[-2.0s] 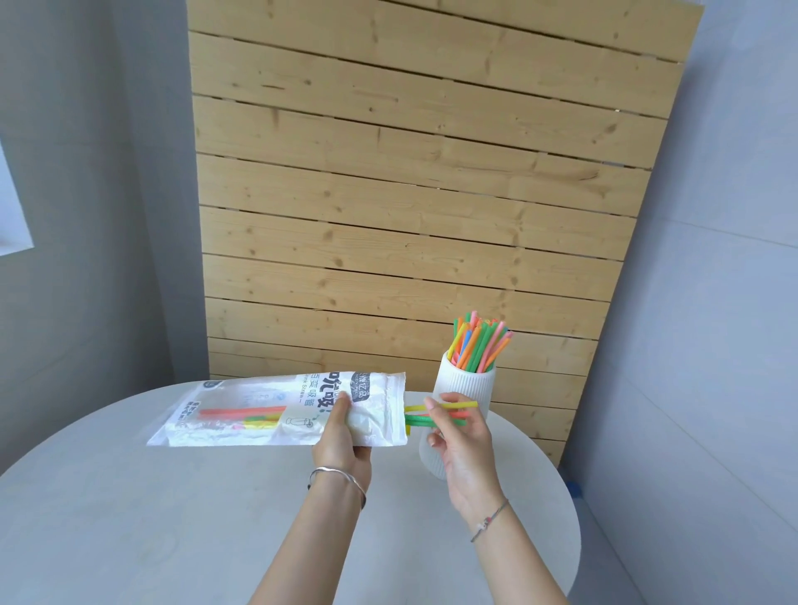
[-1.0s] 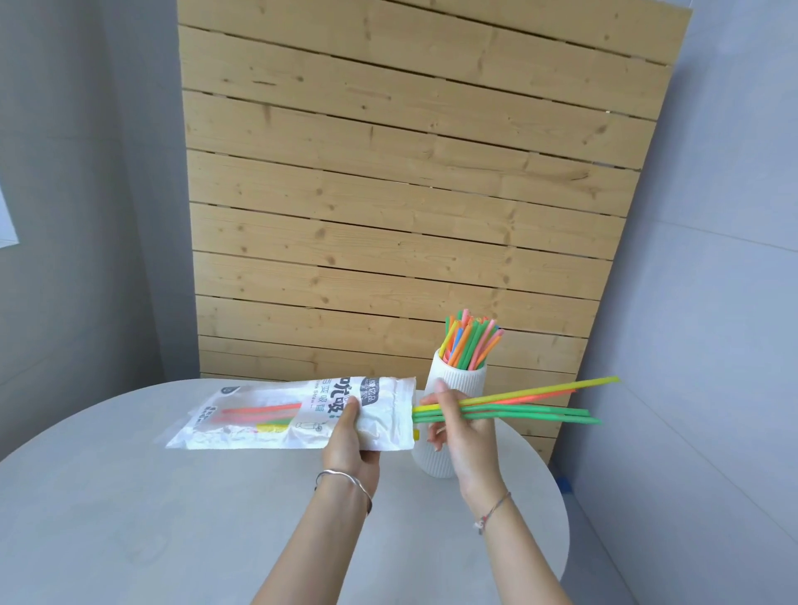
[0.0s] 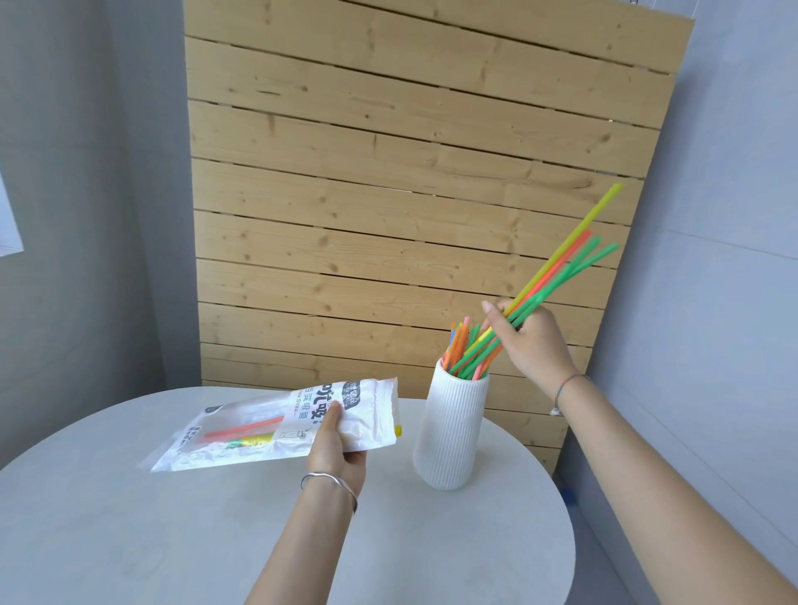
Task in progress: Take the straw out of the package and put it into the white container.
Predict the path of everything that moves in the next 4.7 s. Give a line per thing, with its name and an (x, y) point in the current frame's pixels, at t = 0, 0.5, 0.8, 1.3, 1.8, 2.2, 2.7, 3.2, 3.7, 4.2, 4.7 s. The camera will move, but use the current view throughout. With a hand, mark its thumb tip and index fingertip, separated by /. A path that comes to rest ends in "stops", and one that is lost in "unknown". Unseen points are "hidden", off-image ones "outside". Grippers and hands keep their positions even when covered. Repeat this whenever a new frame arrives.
white plastic straw package: (282, 425) (282, 425) (284, 426) (283, 425) (281, 425) (282, 424) (295, 363) (282, 374) (266, 426) (282, 420) (302, 423)
bunch of thin yellow, green and red straws: (532, 296) (498, 320) (476, 348) (468, 353) (467, 355) (461, 367) hidden hidden hidden hidden hidden
bunch of green, pink and red straws: (277, 424) (277, 423) (279, 423) (279, 423) (277, 423) (278, 422) (295, 363) (325, 396) (390, 413) (453, 433) (558, 347)
bunch of thick yellow, pink and purple straws: (319, 437) (320, 436) (321, 437) (322, 436) (320, 437) (321, 436) (325, 404) (327, 423) (311, 437) (324, 435) (340, 435)
left hand: (347, 399)/(347, 397) (347, 398)/(347, 396) (348, 399)/(350, 397) (348, 400)/(349, 396) (347, 400)/(347, 398) (348, 399)/(349, 396) (362, 388)/(352, 387) (350, 391)/(342, 389) (330, 407)/(340, 410) (346, 406)/(352, 416) (357, 408)/(366, 414)
right hand: (486, 303)/(484, 335) (465, 318)/(472, 331) (468, 314)/(451, 324) (449, 317)/(452, 289) (456, 301)/(481, 240) (450, 333)/(453, 311) (424, 427)/(394, 421) (405, 435)/(395, 447) (467, 407)/(464, 420) (467, 408)/(457, 428) (511, 336)/(506, 366)

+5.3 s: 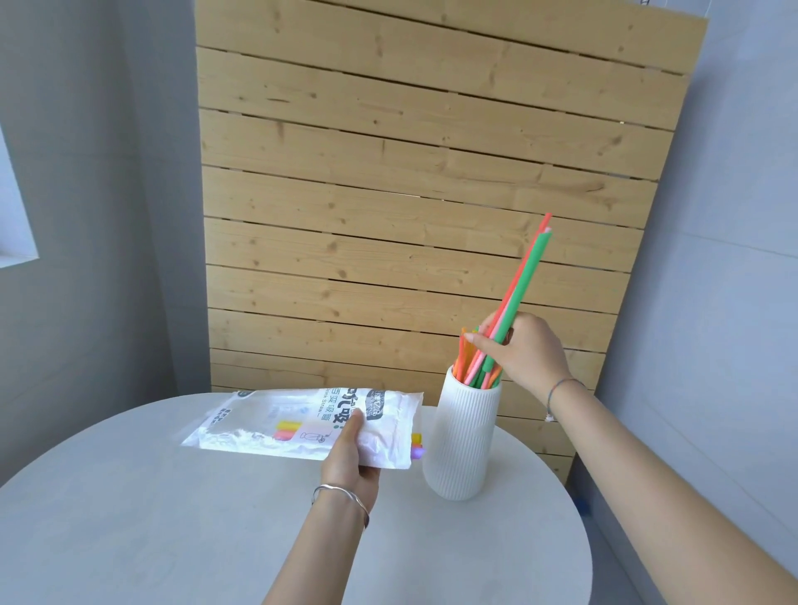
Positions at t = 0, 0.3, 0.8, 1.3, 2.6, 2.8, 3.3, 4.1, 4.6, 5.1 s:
white plastic straw package: (309, 425) (308, 426) (307, 425) (307, 426) (277, 408) (303, 365) (283, 345) (302, 428) (283, 425) (285, 423)
bunch of green, pink and red straws: (506, 318) (502, 335) (509, 331) (498, 339) hidden hidden hidden hidden hidden hidden
bunch of thick yellow, pink and purple straws: (349, 438) (348, 438) (348, 439) (347, 440) (324, 435) (337, 417) (371, 452) (503, 410) (532, 320) (495, 334)
left hand: (367, 410)/(376, 415) (366, 411)/(375, 416) (366, 412)/(375, 416) (367, 413)/(375, 417) (348, 402)/(352, 411) (371, 394)/(362, 397) (360, 387)/(351, 388) (362, 412)/(365, 414) (351, 404)/(355, 408) (349, 403)/(351, 404)
right hand: (467, 331)/(478, 338) (472, 328)/(477, 342) (474, 325)/(487, 342) (500, 290)/(502, 331) (431, 410)/(435, 395) (423, 448)/(394, 446) (394, 458)/(396, 466) (505, 378)/(486, 399) (521, 292)/(510, 318) (471, 320)/(474, 341)

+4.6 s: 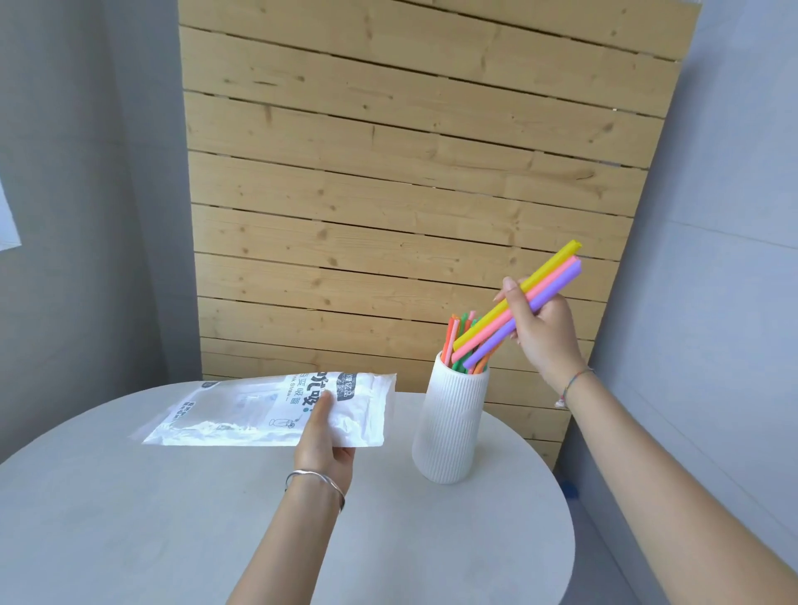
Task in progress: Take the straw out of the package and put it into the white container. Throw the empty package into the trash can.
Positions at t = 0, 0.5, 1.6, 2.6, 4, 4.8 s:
white plastic straw package: (272, 410) (274, 409) (272, 409) (291, 394) (388, 412) outside
bunch of thick yellow, pink and purple straws: (517, 306) (482, 320) (462, 358) hidden hidden hidden
left hand: (339, 390)/(343, 394) (338, 389)/(340, 390) (339, 390)/(341, 392) (362, 386)/(376, 393) (380, 380)/(373, 400) (580, 557)/(573, 548)
right hand: (507, 278)/(497, 303) (458, 306)/(461, 327) (447, 370)/(451, 309) (408, 413)/(414, 415) (413, 419)/(401, 428) outside

